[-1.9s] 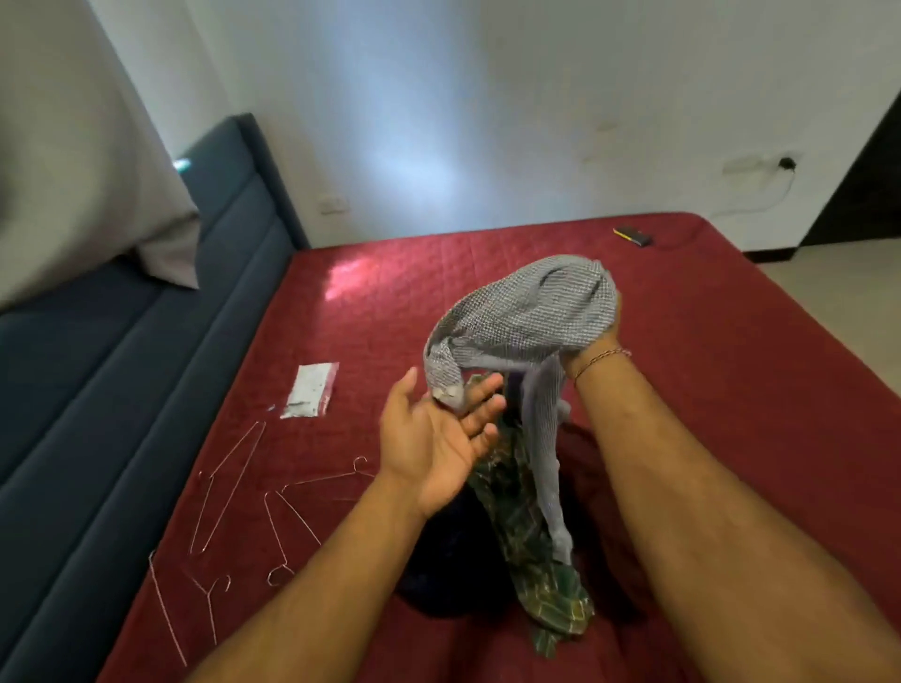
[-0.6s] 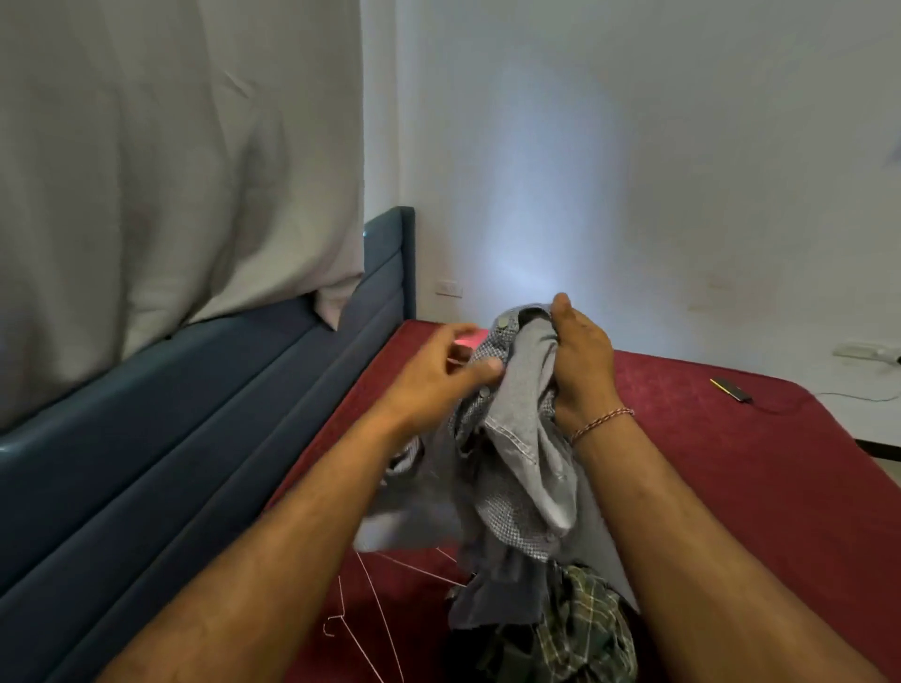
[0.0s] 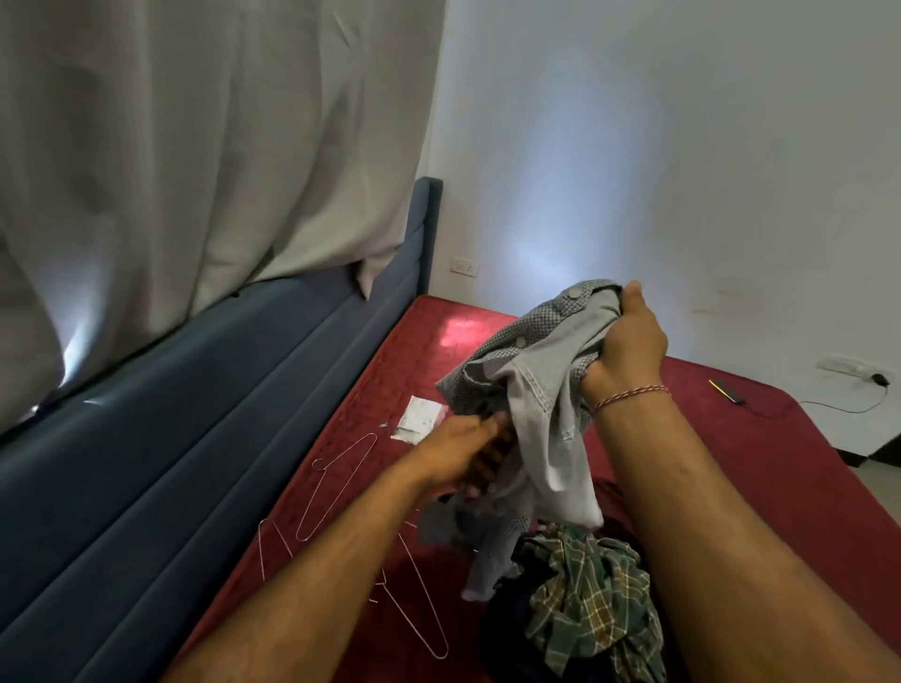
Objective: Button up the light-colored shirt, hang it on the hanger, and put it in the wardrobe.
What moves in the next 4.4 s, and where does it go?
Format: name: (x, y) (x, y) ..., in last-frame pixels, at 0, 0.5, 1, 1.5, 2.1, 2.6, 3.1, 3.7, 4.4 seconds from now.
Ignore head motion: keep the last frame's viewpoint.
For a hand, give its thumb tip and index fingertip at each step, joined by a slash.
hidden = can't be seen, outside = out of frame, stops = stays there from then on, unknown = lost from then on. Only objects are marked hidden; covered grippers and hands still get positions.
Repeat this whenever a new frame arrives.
light grey patterned shirt: (532, 415) (483, 455) (470, 485) (463, 543) (456, 514) (562, 587) outside outside outside
left hand: (503, 415)/(507, 452) (395, 336)/(405, 334) (441, 301)/(438, 310) (533, 375)/(523, 394) (382, 344)/(383, 336) (438, 405)/(443, 403) (663, 644)/(683, 623) outside outside
right hand: (622, 280)/(597, 292) (628, 344)/(605, 357) (596, 383)/(577, 395) (533, 375)/(541, 347) (622, 494)/(628, 512) (769, 485)/(760, 479) (714, 550)/(724, 562) outside unknown

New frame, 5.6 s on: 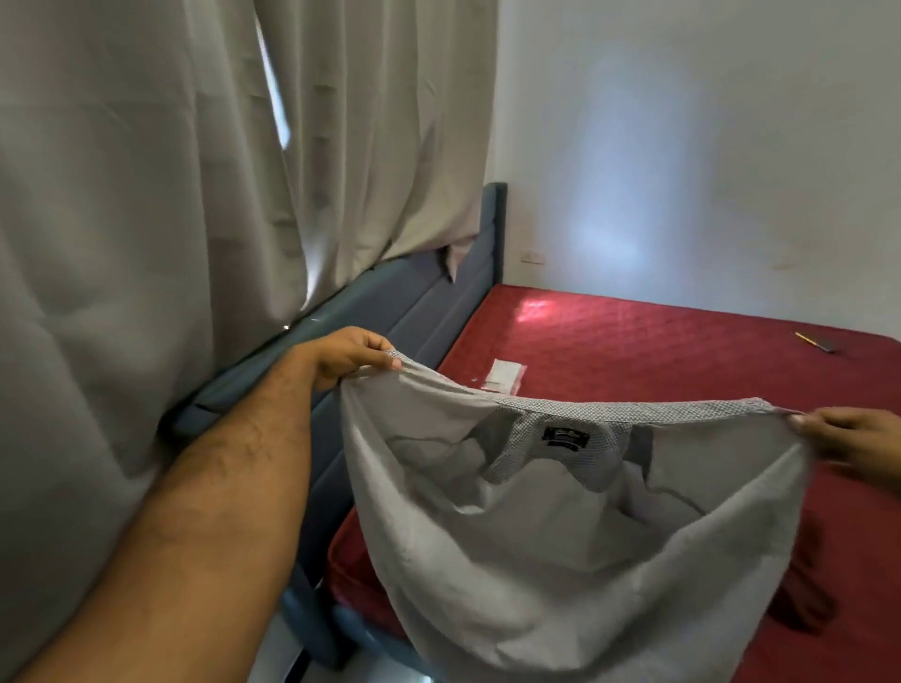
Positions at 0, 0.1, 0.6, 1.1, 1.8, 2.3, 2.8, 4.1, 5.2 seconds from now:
light grey patterned shirt: (563, 535) (534, 545) (508, 514) (493, 614) (492, 614) (496, 608) (495, 609) (481, 609) (484, 611)
left hand: (399, 371)/(395, 369) (403, 383)/(397, 382) (454, 361)/(458, 357) (513, 574)/(518, 573) (515, 582)/(515, 586) (514, 552)/(513, 552) (520, 574)/(519, 578) stops
right hand: (786, 428)/(804, 454) (763, 454)/(777, 472) (678, 447)/(678, 461) (550, 596)/(549, 603) (549, 600)/(551, 608) (550, 551)/(547, 558) (529, 578)/(535, 583) (530, 584)/(524, 582) (522, 583)/(523, 582)

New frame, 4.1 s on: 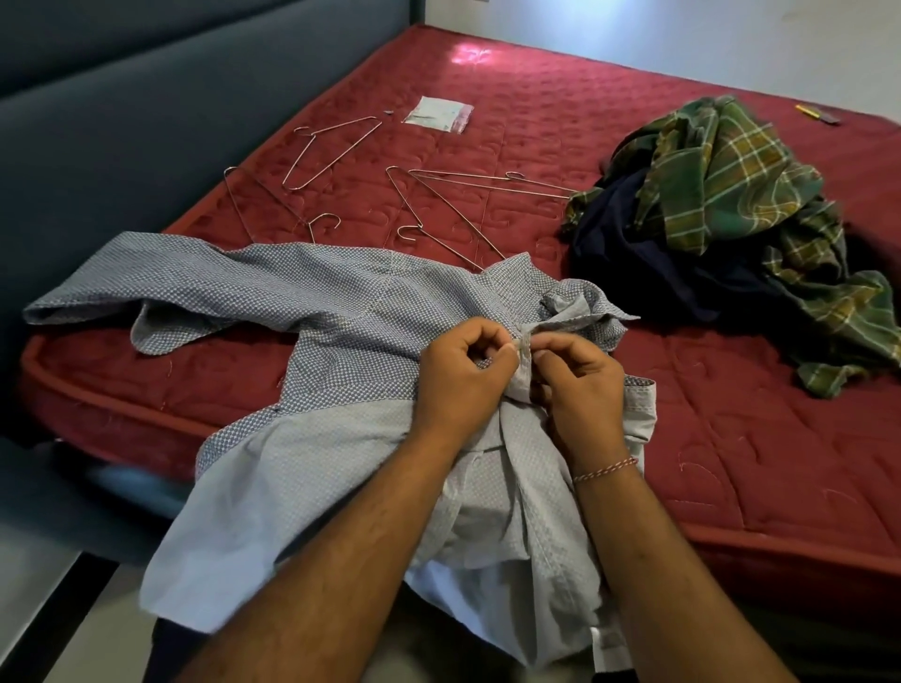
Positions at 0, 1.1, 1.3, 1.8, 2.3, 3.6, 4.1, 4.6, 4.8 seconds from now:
left hand: (509, 348)/(511, 349) (507, 349)/(513, 351) (518, 344)/(519, 354) (499, 340)/(512, 351) (509, 346)/(516, 344) (500, 345)/(509, 350) (498, 346)/(505, 350) (511, 362)/(515, 356) (512, 364)/(519, 367)
right hand: (535, 355)/(527, 347) (518, 356)/(522, 351) (514, 351)/(524, 362) (509, 360)/(515, 348) (522, 355)/(521, 353) (509, 356)/(516, 350) (509, 360)/(515, 351) (525, 344)/(524, 350) (522, 350)/(523, 360)

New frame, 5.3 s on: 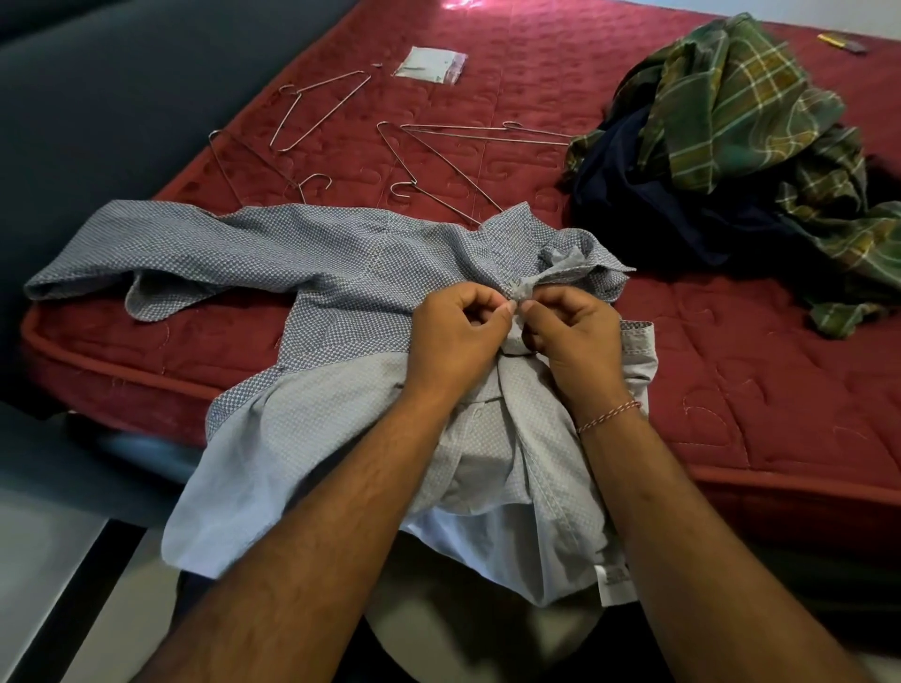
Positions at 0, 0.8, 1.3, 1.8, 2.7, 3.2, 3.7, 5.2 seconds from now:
light grey patterned shirt: (434, 375) (433, 376) (433, 375) (431, 376) (447, 373) (514, 301) (461, 351) (447, 367)
left hand: (510, 303)/(509, 309) (503, 304)/(504, 304) (499, 300)/(506, 306) (506, 314)/(514, 319) (455, 316)/(450, 325) outside (503, 304)/(515, 294) (511, 327)/(511, 316)
right hand: (524, 308)/(525, 304) (518, 309)/(516, 306) (505, 313)/(512, 317) (519, 320)/(524, 319) (553, 308)/(555, 312) (692, 44)/(695, 48) (537, 312)/(537, 322) (520, 330)/(516, 321)

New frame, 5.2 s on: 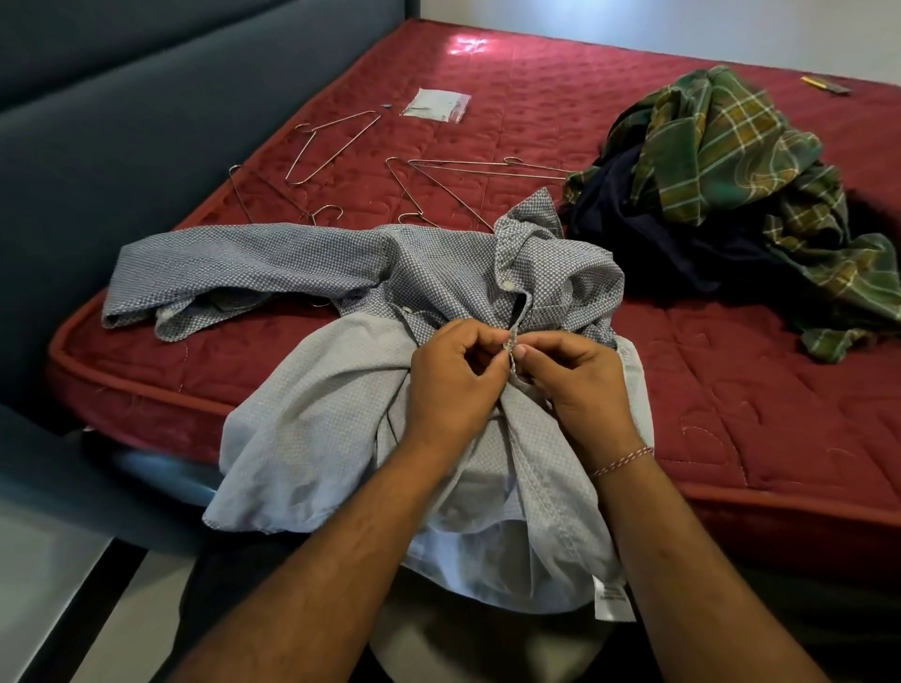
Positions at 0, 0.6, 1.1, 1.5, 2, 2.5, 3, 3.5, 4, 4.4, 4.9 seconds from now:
light grey patterned shirt: (450, 387) (451, 384) (450, 385) (450, 385) (453, 385) (453, 385) (453, 384) (455, 386) (457, 389) (461, 394) (507, 357)
left hand: (512, 349)/(511, 339) (503, 345)/(507, 339) (503, 353)/(503, 357) (516, 345)/(508, 362) (501, 343)/(505, 362) (502, 335)/(503, 360) (502, 348)/(503, 361) (503, 352)/(495, 367) (498, 347)/(489, 369) (462, 386)/(461, 379) (488, 150)/(491, 149)
right hand: (520, 352)/(516, 344) (528, 350)/(522, 344) (514, 358)/(517, 351) (510, 358)/(519, 354) (505, 362)/(513, 355) (505, 363)/(513, 354) (511, 364)/(519, 347) (512, 360)/(514, 354) (521, 352)/(518, 353) (534, 392)/(544, 396) (672, 131)/(680, 153)

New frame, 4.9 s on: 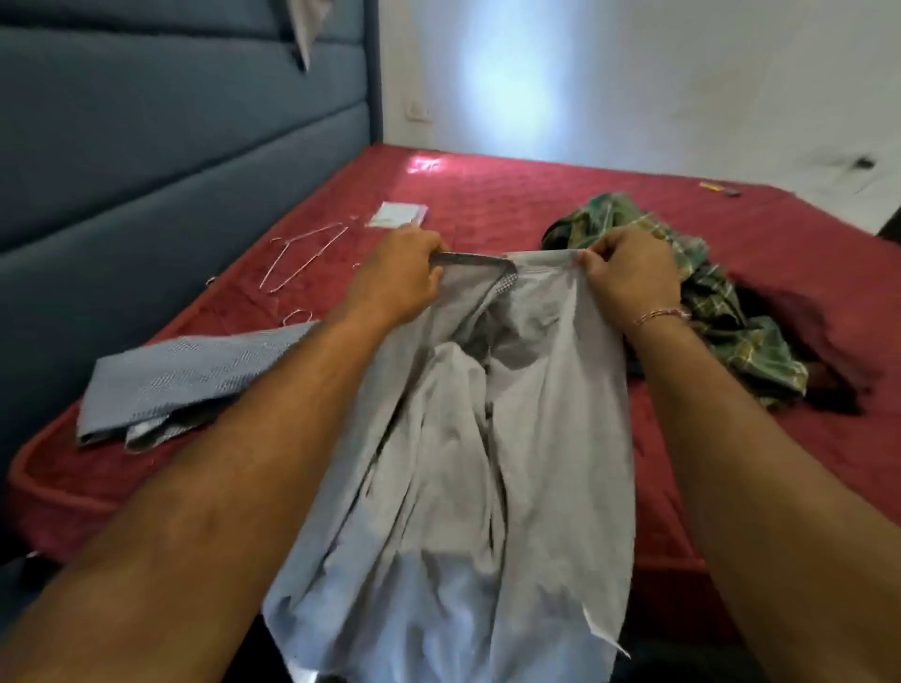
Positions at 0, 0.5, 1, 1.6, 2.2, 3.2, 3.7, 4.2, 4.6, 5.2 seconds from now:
light grey patterned shirt: (465, 444) (422, 479) (421, 479) (417, 476) (418, 477) (415, 479) (417, 485) (420, 487) (431, 480) (397, 478)
left hand: (435, 268)/(438, 266) (444, 426)/(450, 388) (465, 455)/(467, 441) (467, 447)/(465, 444) (462, 458)/(462, 455) (449, 444)/(448, 469) (445, 448)/(450, 469) (417, 447)/(422, 435) (394, 361)/(398, 357) (440, 469)/(423, 425)
right hand: (579, 251)/(588, 266) (474, 443)/(482, 448) (482, 454)/(483, 449) (485, 459)/(480, 456) (476, 461)/(473, 453) (465, 453)/(460, 450) (460, 450)/(465, 452) (479, 475)/(477, 479) (552, 359)/(553, 364) (481, 480)/(481, 470)

